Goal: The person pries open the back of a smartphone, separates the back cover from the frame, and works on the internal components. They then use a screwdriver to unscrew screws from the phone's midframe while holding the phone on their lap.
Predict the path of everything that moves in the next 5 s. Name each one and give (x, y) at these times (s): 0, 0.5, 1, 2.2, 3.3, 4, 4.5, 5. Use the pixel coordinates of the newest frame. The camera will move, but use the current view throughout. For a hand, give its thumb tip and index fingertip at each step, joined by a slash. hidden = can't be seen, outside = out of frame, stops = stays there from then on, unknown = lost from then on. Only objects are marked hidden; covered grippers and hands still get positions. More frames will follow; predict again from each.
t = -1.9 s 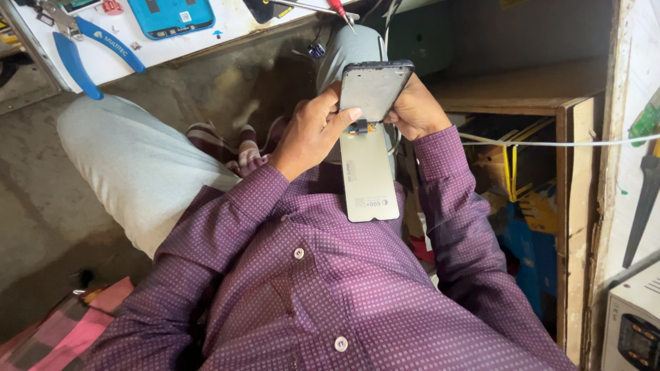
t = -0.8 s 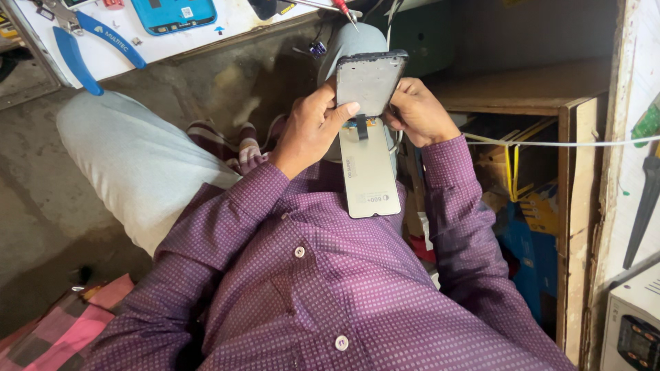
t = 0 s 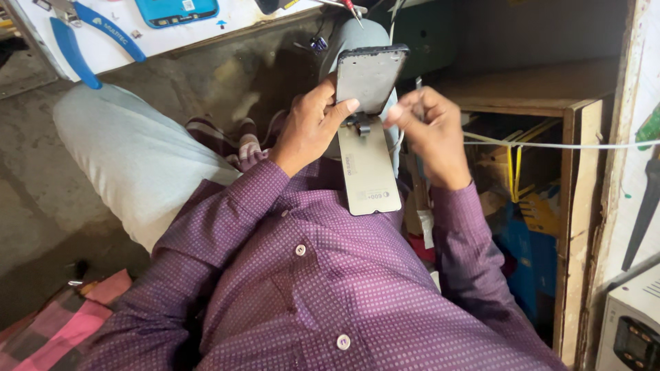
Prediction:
phone midframe with battery: (368, 80) (367, 79) (361, 73) (394, 96) (370, 71) (343, 76) (329, 70) (308, 39)
phone display panel: (369, 167) (369, 167) (369, 167) (360, 156) (358, 154) (359, 149) stops
metal tweezers: (420, 97) (396, 122) (399, 125) (394, 74) (391, 101) (385, 94) (383, 99) (391, 106)
left hand: (353, 103)/(351, 82) (353, 102)/(352, 82) (351, 100)/(350, 75) (351, 102)/(363, 79) (345, 89)/(340, 71) (346, 89)/(340, 63) (347, 92)/(343, 85) (342, 81)/(340, 76)
right hand: (394, 108)/(398, 111) (367, 141)/(373, 120) (367, 142)/(367, 126) (384, 101)/(380, 90) (356, 106)/(360, 114) (350, 106)/(350, 107) (349, 113)/(348, 110) (355, 123)/(360, 123)

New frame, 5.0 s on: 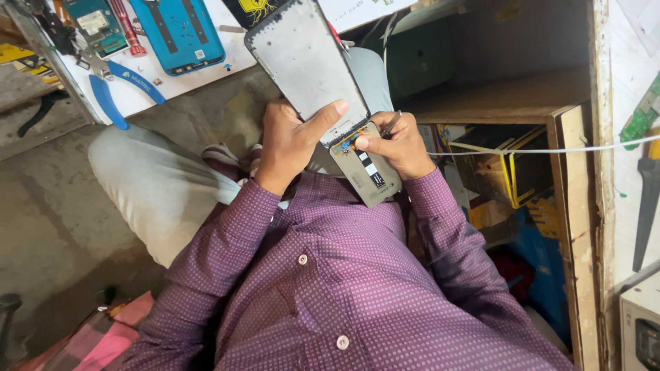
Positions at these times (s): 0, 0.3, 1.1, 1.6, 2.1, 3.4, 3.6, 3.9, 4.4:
phone midframe with battery: (307, 70) (305, 74) (289, 80) (272, 75) (239, 74) (245, 8) outside outside outside
phone display panel: (366, 165) (368, 164) (362, 163) (357, 161) (356, 168) (368, 153) (369, 154) (359, 147) (333, 70)
metal tweezers: (391, 124) (397, 124) (389, 126) (387, 122) (393, 126) (406, 110) (406, 112) (394, 79) (370, 17)
left hand: (340, 105)/(339, 100) (335, 105)/(340, 100) (315, 95)/(317, 89) (307, 89)/(309, 88) (277, 80)/(282, 80) (254, 21)/(255, 20) outside outside outside
right hand: (358, 142)/(363, 142) (361, 144)/(365, 141) (352, 142)/(356, 138) (348, 136)/(350, 133) (351, 140)/(355, 139) (372, 117)/(374, 116) (373, 119)/(374, 118) (361, 113)/(361, 111) (347, 19)/(341, 24)

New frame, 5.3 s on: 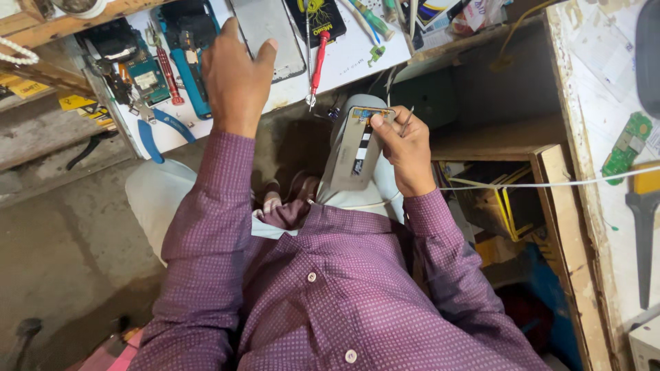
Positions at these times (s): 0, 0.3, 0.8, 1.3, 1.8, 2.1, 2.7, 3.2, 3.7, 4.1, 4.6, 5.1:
phone display panel: (358, 147) (378, 143) (357, 164) (350, 157) (347, 168) (344, 174) (344, 175) (346, 160) (359, 172) (354, 158) (351, 151) (347, 151)
metal tweezers: (406, 121) (416, 160) (396, 176) (380, 165) (383, 150) (372, 151) (376, 145) (374, 186) (372, 237) (373, 232) (372, 224) (371, 222)
left hand: (272, 41)/(241, 24) (324, 131)/(338, 154) (345, 153)/(346, 166) (330, 145)/(334, 166) (318, 138)/(318, 131) (326, 142)/(324, 140) (322, 142)/(324, 142) (338, 163)/(335, 154) (327, 155)/(349, 173) (344, 169)/(346, 164) (340, 167)/(345, 157) (335, 166)/(339, 157)
right hand: (377, 118)/(378, 122) (385, 144)/(391, 139) (372, 169)/(372, 161) (356, 161)/(357, 154) (354, 149)/(356, 149) (347, 152)/(348, 154) (347, 152)/(349, 153) (354, 162)/(355, 152) (365, 201)/(355, 193) (368, 204)/(356, 196) (368, 197)/(357, 187) (375, 194)/(359, 184)

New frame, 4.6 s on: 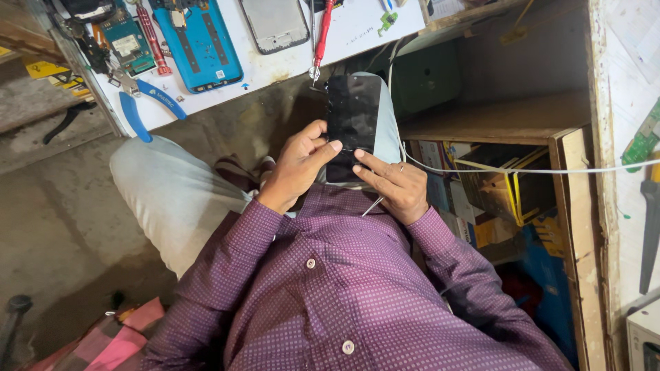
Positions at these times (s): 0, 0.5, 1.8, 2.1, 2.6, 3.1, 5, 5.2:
phone display panel: (352, 129) (346, 128) (297, 121) (279, 101) (283, 131) (278, 138) hidden hidden
metal tweezers: (373, 206) (372, 204) hidden outside stops
left hand: (339, 145)/(344, 134) (334, 144)/(338, 134) (290, 140)/(289, 128) (273, 121)/(280, 102) (281, 134)/(294, 127) (279, 141)/(294, 138) (273, 176)/(299, 134) (258, 138)/(275, 115)

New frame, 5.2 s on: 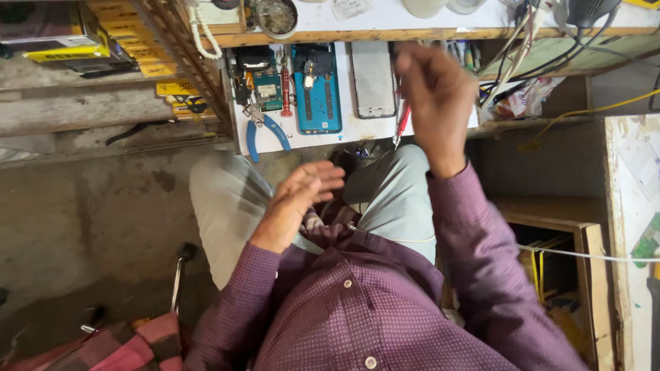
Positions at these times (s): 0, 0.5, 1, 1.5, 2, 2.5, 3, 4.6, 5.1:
phone midframe with battery: (372, 78) (366, 75) (387, 77) (395, 111) (390, 138) (377, 143) (354, 145) (328, 204) (331, 204)
left hand: (317, 180)/(331, 165) (311, 143)/(314, 138) (359, 97)/(350, 76) (363, 112)/(351, 82) (360, 138)/(345, 105) (365, 145)/(355, 112) (338, 139)/(346, 118) (302, 186)/(342, 182) (305, 186)/(345, 181)
right hand: (399, 67)/(400, 58) (342, 109)/(366, 78) (396, 79)/(388, 62) (431, 128)/(395, 116) (426, 162)/(391, 146) (408, 174)/(380, 151) (343, 200)/(354, 163) unknown

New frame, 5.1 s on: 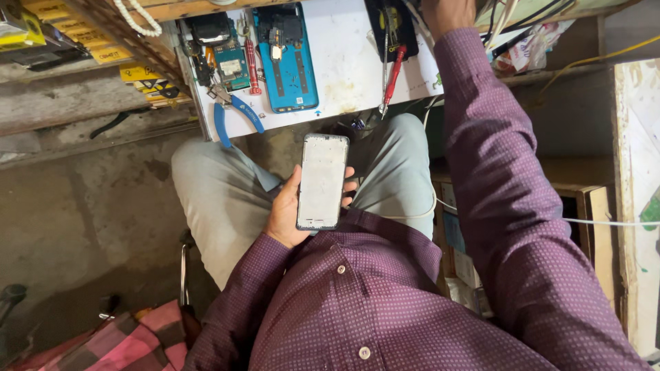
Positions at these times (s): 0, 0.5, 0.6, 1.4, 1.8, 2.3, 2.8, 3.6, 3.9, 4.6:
phone midframe with battery: (322, 182) (321, 184) (321, 183) (308, 166) (314, 176) (326, 183) (325, 183) (333, 188) (331, 185) (335, 170)
blue electric screwdriver tool: hidden hidden (440, 20) (369, 117) (364, 47) (357, 62) (357, 62) (357, 62) (353, 46) (427, 196)
left hand: (295, 166)/(336, 157) (295, 165)/(336, 157) (294, 165)/(335, 158) (279, 151)/(322, 140) (286, 161)/(328, 151) (302, 162)/(338, 157) (304, 164)/(334, 162) (316, 169)/(350, 168) (311, 165)/(348, 163) (318, 148)/(355, 151)

